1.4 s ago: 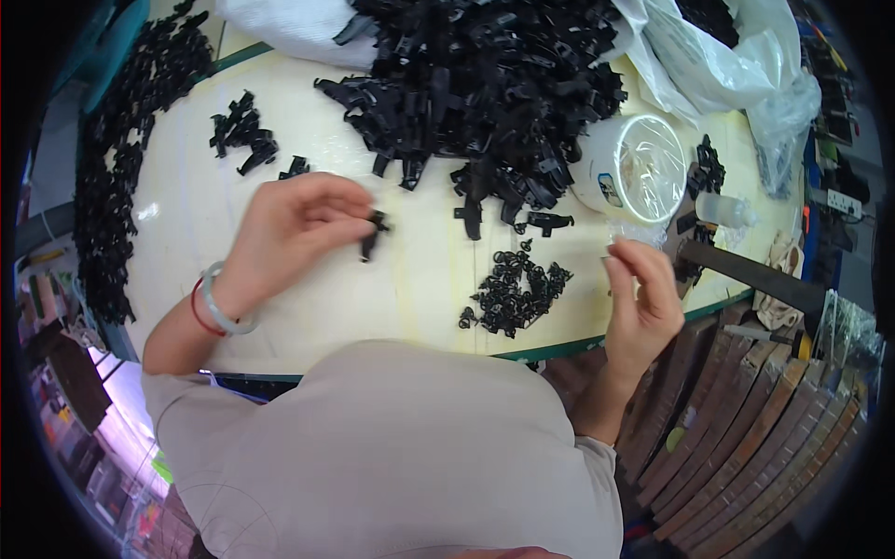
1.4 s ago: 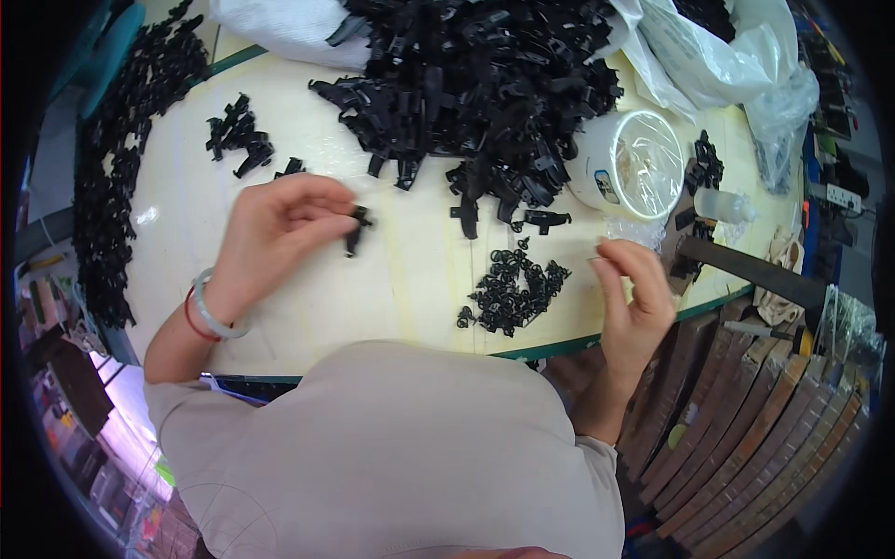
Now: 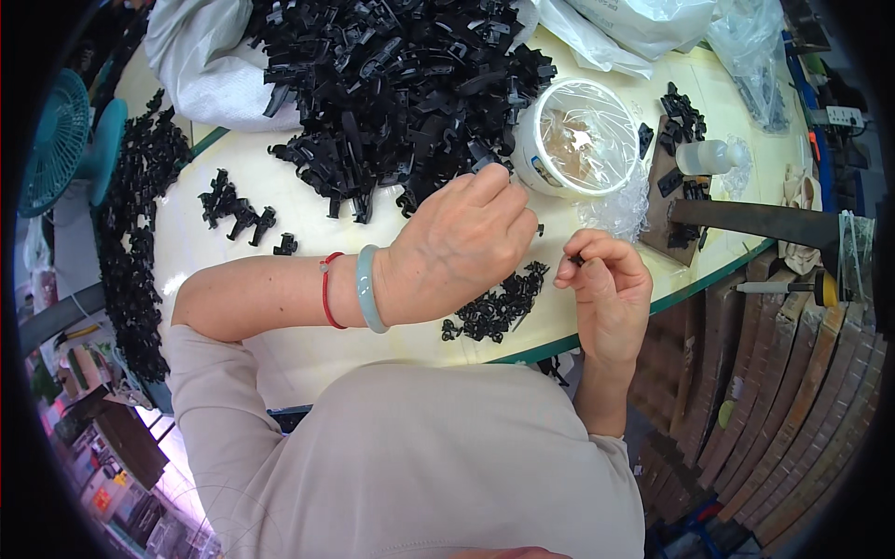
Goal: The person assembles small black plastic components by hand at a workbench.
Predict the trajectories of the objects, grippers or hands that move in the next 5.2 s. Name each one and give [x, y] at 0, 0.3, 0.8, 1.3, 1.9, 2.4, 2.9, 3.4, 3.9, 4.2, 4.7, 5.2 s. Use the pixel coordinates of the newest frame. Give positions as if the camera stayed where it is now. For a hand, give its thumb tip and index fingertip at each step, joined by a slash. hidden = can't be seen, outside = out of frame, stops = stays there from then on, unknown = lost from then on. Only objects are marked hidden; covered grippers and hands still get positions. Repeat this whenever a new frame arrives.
black plastic clip: hidden hidden [428, 293] [425, 284] [440, 280] [443, 281] [437, 282] [312, 251] [281, 245] [263, 240] stops
black plastic clip: [425, 231] [425, 231] [425, 231] [425, 231] [425, 231] [425, 231] [425, 231] [425, 231] [425, 231] [424, 237] [422, 247] [435, 261]
small black plastic ring piece: [576, 260] [578, 258] [571, 259] [594, 137] [549, 229] [458, 268] hidden hidden hidden hidden hidden hidden
small black plastic ring piece: hidden hidden hidden hidden hidden hidden hidden hidden hidden [549, 263] [559, 255] [558, 246]
left hand: [500, 237]/[496, 237] [504, 242]/[497, 243] [427, 307]/[438, 294] [427, 302]/[445, 279] [432, 286]/[461, 265] [429, 287]/[456, 269] [428, 288]/[450, 271] [307, 261]/[312, 241] [283, 259]/[275, 232] [400, 257]/[441, 229] [407, 276]/[432, 260] [418, 252]/[430, 254]
right hand: [588, 265]/[582, 242] [584, 261]/[582, 232] [574, 269]/[574, 248] [607, 151]/[608, 136] [544, 244]/[554, 223] [465, 278]/[463, 259] [453, 282]/[450, 266] [552, 252]/[551, 230] [528, 246]/[525, 240] [562, 261]/[552, 240] [572, 264]/[559, 237] [570, 252]/[560, 224]

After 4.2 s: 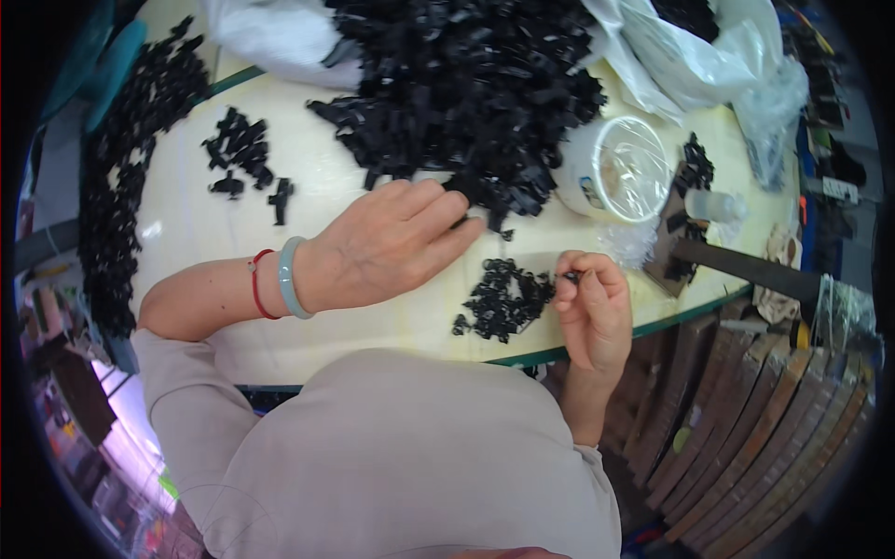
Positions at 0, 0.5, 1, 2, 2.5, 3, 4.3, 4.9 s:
black plastic clip: [460, 228] [454, 238] [472, 255] [470, 278] [485, 270] [496, 266] stops
small black plastic ring piece: [572, 277] [584, 271] [583, 263] [579, 260] [645, 178] [640, 176] [526, 265] [521, 267]
left hand: [428, 244]/[479, 224] [431, 265]/[462, 253] [454, 243]/[469, 247] [469, 293]/[483, 262] [480, 284]/[507, 263] [493, 274]/[516, 265] stops
right hand: [584, 277]/[578, 256] [594, 281]/[587, 254] [593, 270]/[590, 243] [583, 271]/[584, 250] [658, 196]/[662, 172] [649, 188]/[652, 171] [526, 274]/[533, 254] [518, 276]/[527, 256]

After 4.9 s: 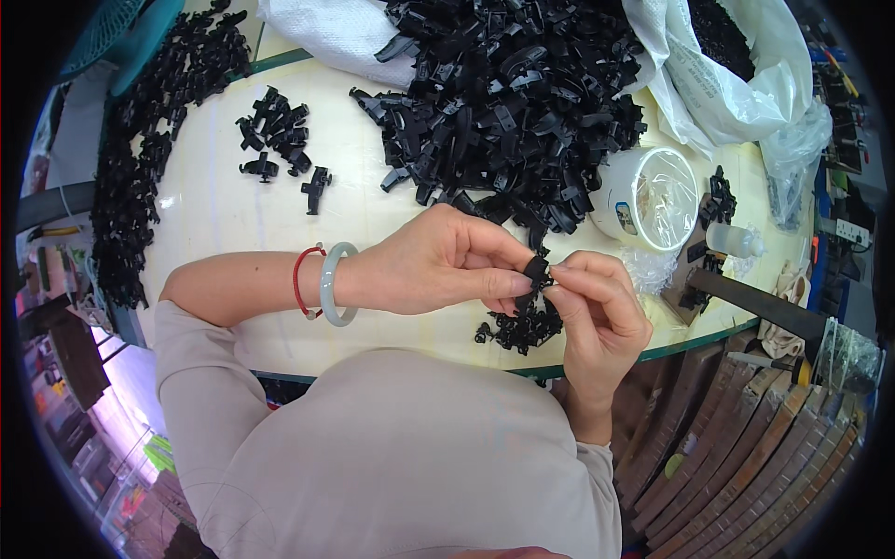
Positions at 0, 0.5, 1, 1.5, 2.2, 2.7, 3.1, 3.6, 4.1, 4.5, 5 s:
black plastic clip: [533, 279] [407, 261] [361, 223] [253, 139] stops
small black plastic ring piece: hidden hidden hidden hidden [549, 279] [532, 275] [530, 309] [529, 295] [528, 325] [666, 227] [666, 198]
left hand: [516, 285]/[540, 272] [394, 261]/[401, 251] [348, 227]/[352, 219] [335, 225]/[316, 186] [388, 252]/[404, 219] [518, 289]/[529, 284] [516, 313]/[513, 330] [510, 310]/[510, 308] [517, 328]/[510, 346] [450, 246]/[484, 211] [461, 245]/[487, 213]
right hand: [544, 288]/[556, 269] [616, 295]/[634, 270] [585, 292]/[588, 284] [606, 285]/[604, 275] [561, 282]/[569, 262] [539, 284]/[552, 269] [536, 312]/[538, 294] [528, 305]/[529, 284] [530, 331]/[536, 316] [665, 243]/[678, 229] [672, 218]/[678, 203]

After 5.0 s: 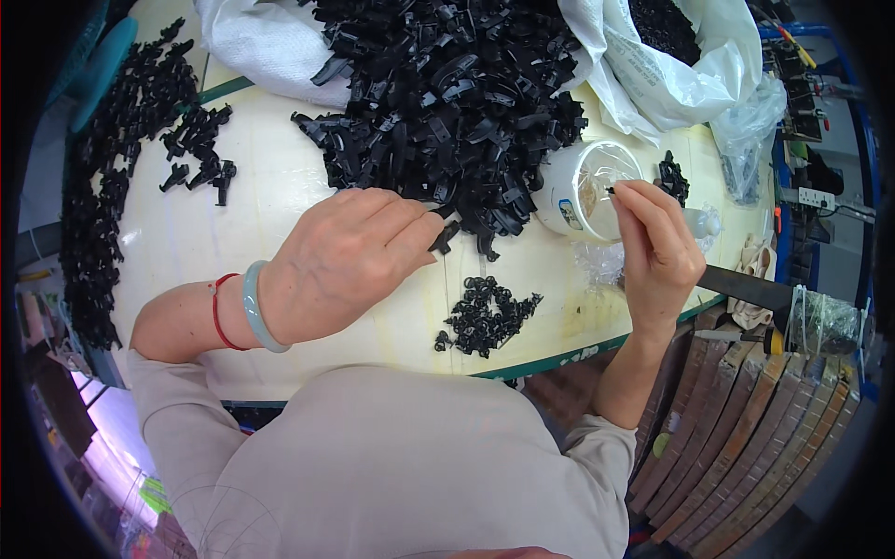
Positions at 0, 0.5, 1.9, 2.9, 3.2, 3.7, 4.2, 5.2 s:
black plastic clip: hidden [466, 282] [456, 278] [234, 214] stops
black plastic clip: hidden hidden hidden [338, 197] [354, 213] [357, 219] [427, 297] [456, 300]
small black plastic ring piece: [610, 190] [539, 283] hidden hidden hidden hidden hidden hidden
small black plastic ring piece: hidden hidden hidden [542, 285] [546, 288] [530, 273] [536, 278] [609, 190]
left hand: [408, 259]/[428, 226] [460, 286]/[486, 266] [434, 288]/[448, 273] [332, 222]/[326, 200] [354, 249]/[347, 227] [347, 240]/[349, 197] [413, 296]/[425, 278] [448, 298]/[461, 287]
right hand: [618, 208]/[622, 193] [536, 291]/[552, 277] [538, 290]/[554, 266] [540, 290]/[546, 288] [552, 292]/[553, 296] [538, 282]/[534, 264] [539, 289]/[539, 272] [617, 206]/[623, 191]

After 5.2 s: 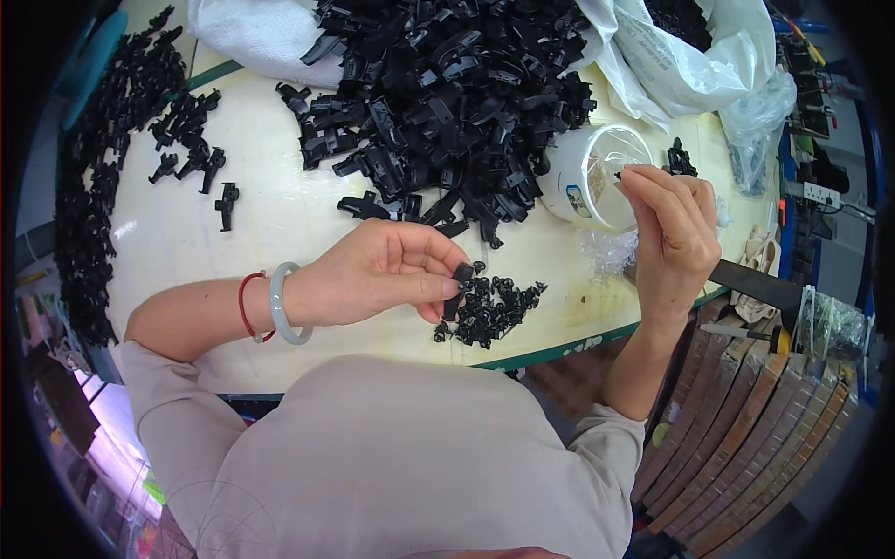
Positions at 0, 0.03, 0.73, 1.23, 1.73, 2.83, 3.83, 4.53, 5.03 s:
black plastic clip: [457, 289] [456, 289] [466, 283] [464, 286] [372, 264] [255, 216] stops
black plastic clip: [364, 207] [364, 207] [364, 207] [364, 207] [364, 207] [370, 223] [453, 280] [458, 275] [462, 275]
small black plastic ring piece: [618, 176] [617, 175] [500, 277] hidden hidden hidden hidden hidden hidden
small black plastic ring piece: hidden hidden hidden hidden hidden [531, 276] [607, 241] [600, 223] [487, 266]
left hand: [449, 287]/[462, 275] [449, 286]/[462, 274] [453, 279]/[473, 266] [451, 283]/[470, 273] [357, 264]/[369, 243] [352, 238]/[365, 205] [442, 290]/[458, 272] [446, 276]/[465, 255] [447, 273]/[468, 253]
right hand: [626, 193]/[633, 177] [625, 192]/[632, 176] [501, 286]/[513, 270] [485, 291]/[486, 275] [520, 277]/[523, 253] [533, 290]/[536, 267] [602, 250]/[620, 235] [593, 237]/[610, 220] [489, 276]/[499, 257]

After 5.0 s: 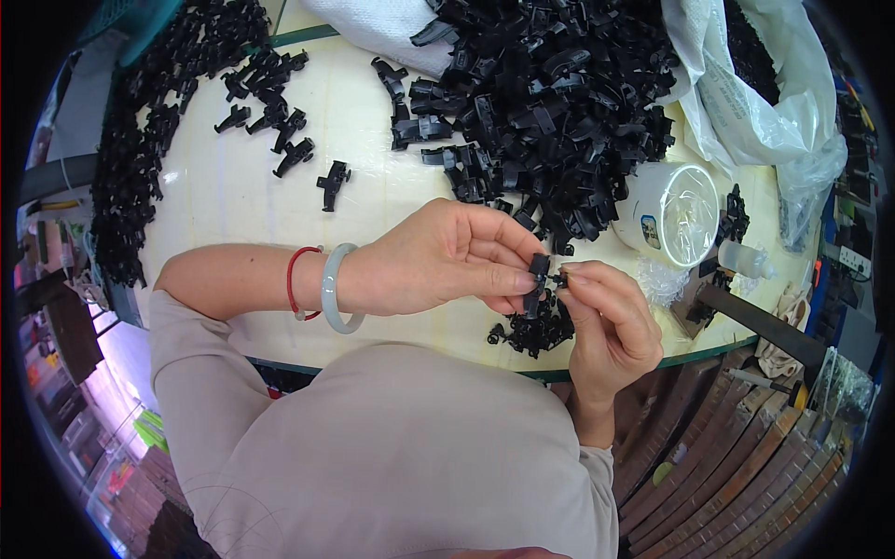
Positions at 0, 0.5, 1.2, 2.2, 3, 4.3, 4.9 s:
black plastic clip: [333, 184] [333, 184] [307, 147] [307, 157] stops
black plastic clip: [536, 284] [527, 290] [342, 186] [334, 178] [334, 178] [334, 178] hidden
black plastic clip: hidden hidden hidden [450, 220] [501, 308] [517, 282] [344, 193]
small black plastic ring piece: hidden hidden hidden [635, 292] [688, 220] hidden hidden
left hand: [523, 279]/[543, 264] [517, 290]/[536, 274] [328, 195]/[328, 167] [441, 234]/[449, 215] [493, 303]/[515, 305] [508, 283]/[527, 268] [332, 197]/[333, 172]
right hand: [559, 289]/[574, 274] [542, 299]/[554, 280] [540, 284]/[549, 281] [629, 304]/[641, 291] [692, 238]/[697, 219] [534, 288]/[544, 270] [572, 295]/[578, 281]

